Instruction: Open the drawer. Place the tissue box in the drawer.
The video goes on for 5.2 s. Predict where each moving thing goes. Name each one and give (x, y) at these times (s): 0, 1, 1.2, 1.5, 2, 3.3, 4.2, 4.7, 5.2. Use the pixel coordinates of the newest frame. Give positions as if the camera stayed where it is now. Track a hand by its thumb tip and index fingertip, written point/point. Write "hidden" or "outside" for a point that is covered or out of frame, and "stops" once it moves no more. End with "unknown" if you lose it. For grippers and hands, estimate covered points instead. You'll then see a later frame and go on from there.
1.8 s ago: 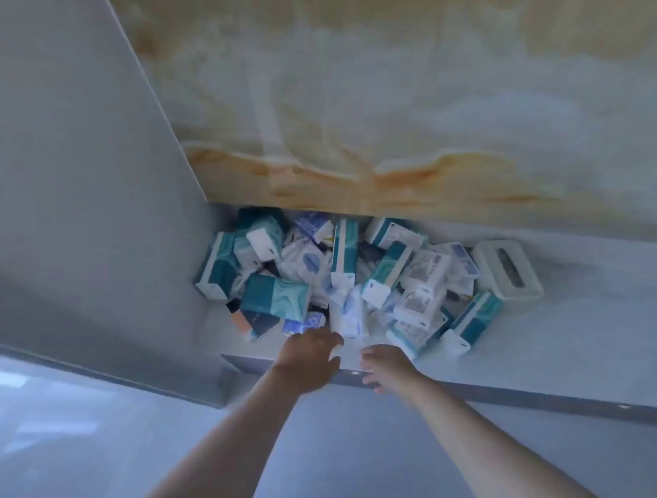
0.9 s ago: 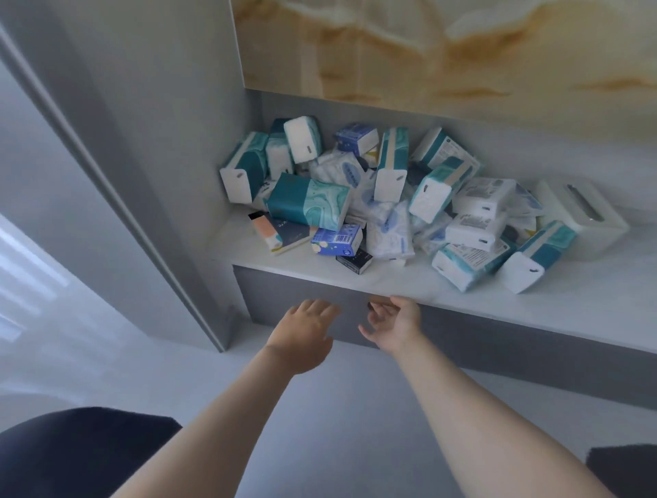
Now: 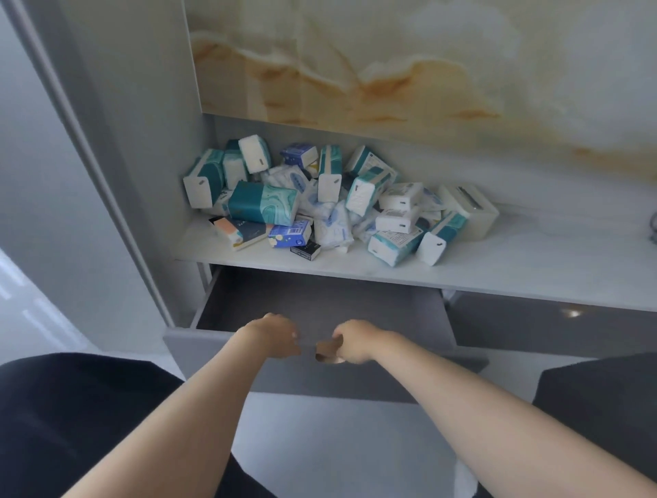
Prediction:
grey drawer: (323, 327) (326, 344) stops
teal and white tissue pack: (441, 237) (441, 237) (440, 237) (445, 230) (425, 264) (235, 298) (226, 292) stops
teal and white tissue pack: (263, 203) (263, 203) (263, 203) (263, 203) (263, 203) (263, 203) (263, 203) (260, 200) (244, 219)
left hand: (300, 346)/(298, 336) (388, 273)/(389, 272) (424, 245)/(425, 234) (443, 251)/(432, 219) (428, 255)/(423, 239) (214, 302)/(215, 280) (237, 232)/(239, 227) (261, 221)/(258, 185) (257, 237)/(234, 190)
right hand: (338, 356)/(336, 353) (428, 263)/(416, 257) (452, 252)/(449, 228) (450, 251)/(441, 225) (455, 261)/(435, 231) (227, 294)/(242, 302) (274, 234)/(264, 229) (271, 217)/(273, 183) (245, 214)/(264, 184)

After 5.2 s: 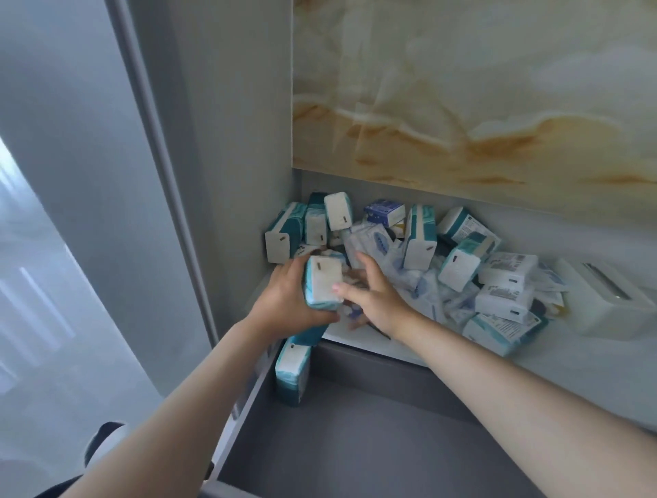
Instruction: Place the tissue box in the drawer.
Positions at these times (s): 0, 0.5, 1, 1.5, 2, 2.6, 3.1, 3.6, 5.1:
teal and white tissue pack: (322, 287) (336, 388) (314, 372) stops
teal and white tissue pack: (338, 211) (338, 211) (338, 211) (338, 211) (338, 211) (332, 210) (337, 246) (333, 360) (344, 384)
left hand: (337, 316)/(317, 257) (289, 382)/(304, 325) (299, 375)/(304, 338) (306, 375)/(314, 345) (301, 258)/(304, 240) (299, 252)/(299, 217) (335, 267)/(326, 212) (328, 380)/(333, 319) (341, 382)/(343, 356)
right hand: (328, 289)/(350, 252) (332, 411)/(332, 350) (313, 384)/(331, 354) (323, 386)/(326, 358) (336, 268)/(327, 246) (339, 233)/(322, 190) (333, 267)/(334, 211) (329, 363)/(333, 312) (364, 396)/(357, 362)

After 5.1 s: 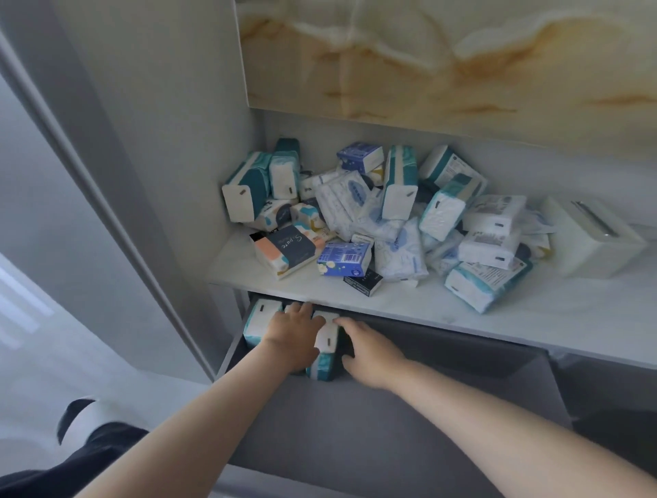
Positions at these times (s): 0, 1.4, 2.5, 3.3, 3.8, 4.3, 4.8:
teal and white tissue pack: (486, 281) (461, 307) (285, 385) (253, 375) stops
left hand: (319, 343)/(321, 317) (479, 303)/(445, 295) (272, 406)/(280, 353) (251, 361)/(262, 332) (259, 229)/(242, 208) (253, 216)/(249, 190) (257, 220)/(247, 209)
right hand: (344, 356)/(336, 321) (511, 320)/(479, 278) (274, 379)/(305, 368) (274, 371)/(271, 344) (264, 229)/(265, 190) (252, 216)/(245, 176) (262, 224)/(253, 171)

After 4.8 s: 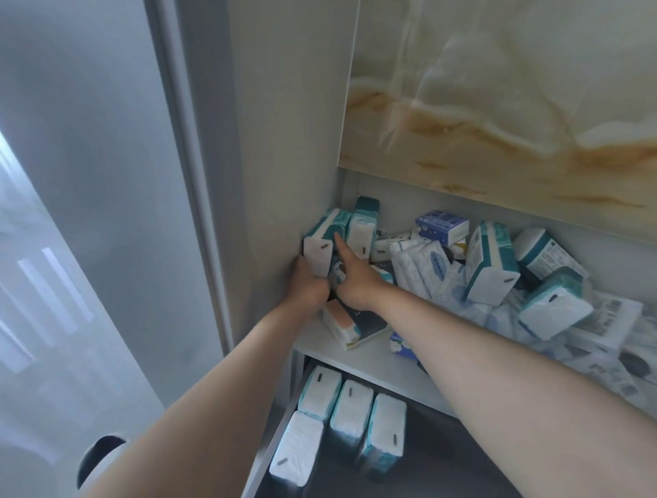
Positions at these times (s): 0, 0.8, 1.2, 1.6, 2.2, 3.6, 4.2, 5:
teal and white tissue pack: (324, 241) (342, 291) (351, 458) (344, 484) (337, 482) (340, 474) stops
teal and white tissue pack: (556, 304) (556, 304) (556, 304) (556, 304) (556, 304) (589, 307) (481, 467) outside
left hand: (333, 282)/(323, 267) (351, 291)/(334, 257) (343, 443)/(326, 432) (316, 477)/(326, 442) (320, 494)/(345, 440) (603, 319)/(583, 297) (470, 434)/(466, 428) outside/(375, 447)
right hand: (337, 287)/(337, 231) (346, 331)/(363, 246) outside/(367, 411) outside/(355, 440) outside/(357, 436) (605, 354)/(635, 296) outside/(505, 414) outside/(397, 448)

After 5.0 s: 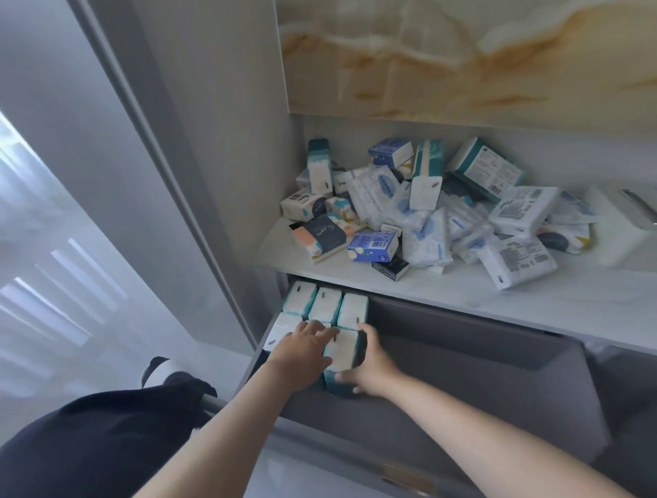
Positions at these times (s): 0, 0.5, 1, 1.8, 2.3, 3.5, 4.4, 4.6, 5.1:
teal and white tissue pack: (427, 175) (427, 175) (427, 175) (414, 182) (347, 252) (268, 378) (265, 383) stops
left hand: (330, 353)/(337, 323) (334, 355)/(348, 327) (407, 216)/(410, 192) (429, 201)/(418, 159) (342, 240)/(336, 219) (262, 361)/(273, 343) (296, 315)/(302, 297) (310, 250)/(312, 239) (310, 178)/(312, 167)
right hand: (335, 379)/(355, 323) (372, 353)/(366, 312) (449, 223)/(446, 192) (411, 214)/(431, 162) (338, 278)/(351, 216) (262, 405)/(273, 347) (320, 322)/(311, 308) (330, 251)/(319, 246) (323, 191)/(321, 154)

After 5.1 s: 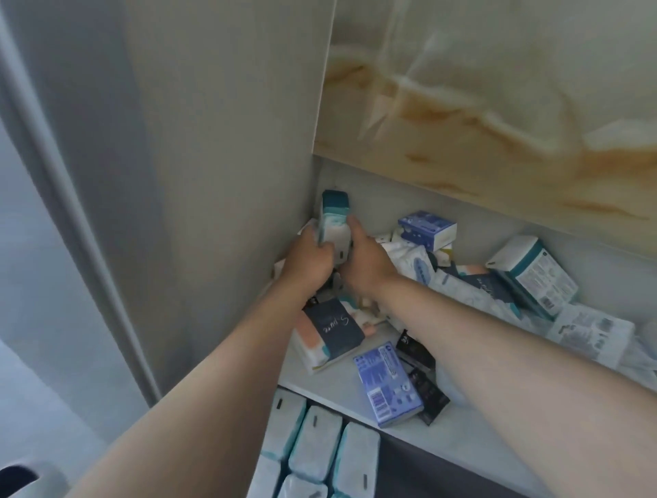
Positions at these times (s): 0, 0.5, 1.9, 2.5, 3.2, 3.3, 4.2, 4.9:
teal and white tissue pack: (335, 226) (343, 242) outside outside outside outside hidden hidden
teal and white tissue pack: (534, 275) (534, 275) (534, 275) (534, 275) (534, 275) (534, 275) (537, 274) (568, 351)
left hand: (327, 246)/(330, 230) (335, 253)/(335, 214) outside outside (473, 391)/(477, 369) (508, 351)/(505, 330) (553, 283)/(527, 262) (635, 354)/(599, 342)
right hand: (340, 265)/(346, 215) (333, 273)/(355, 217) outside outside (530, 403)/(505, 371) (559, 364)/(539, 333) (551, 313)/(580, 269) (605, 400)/(612, 318)

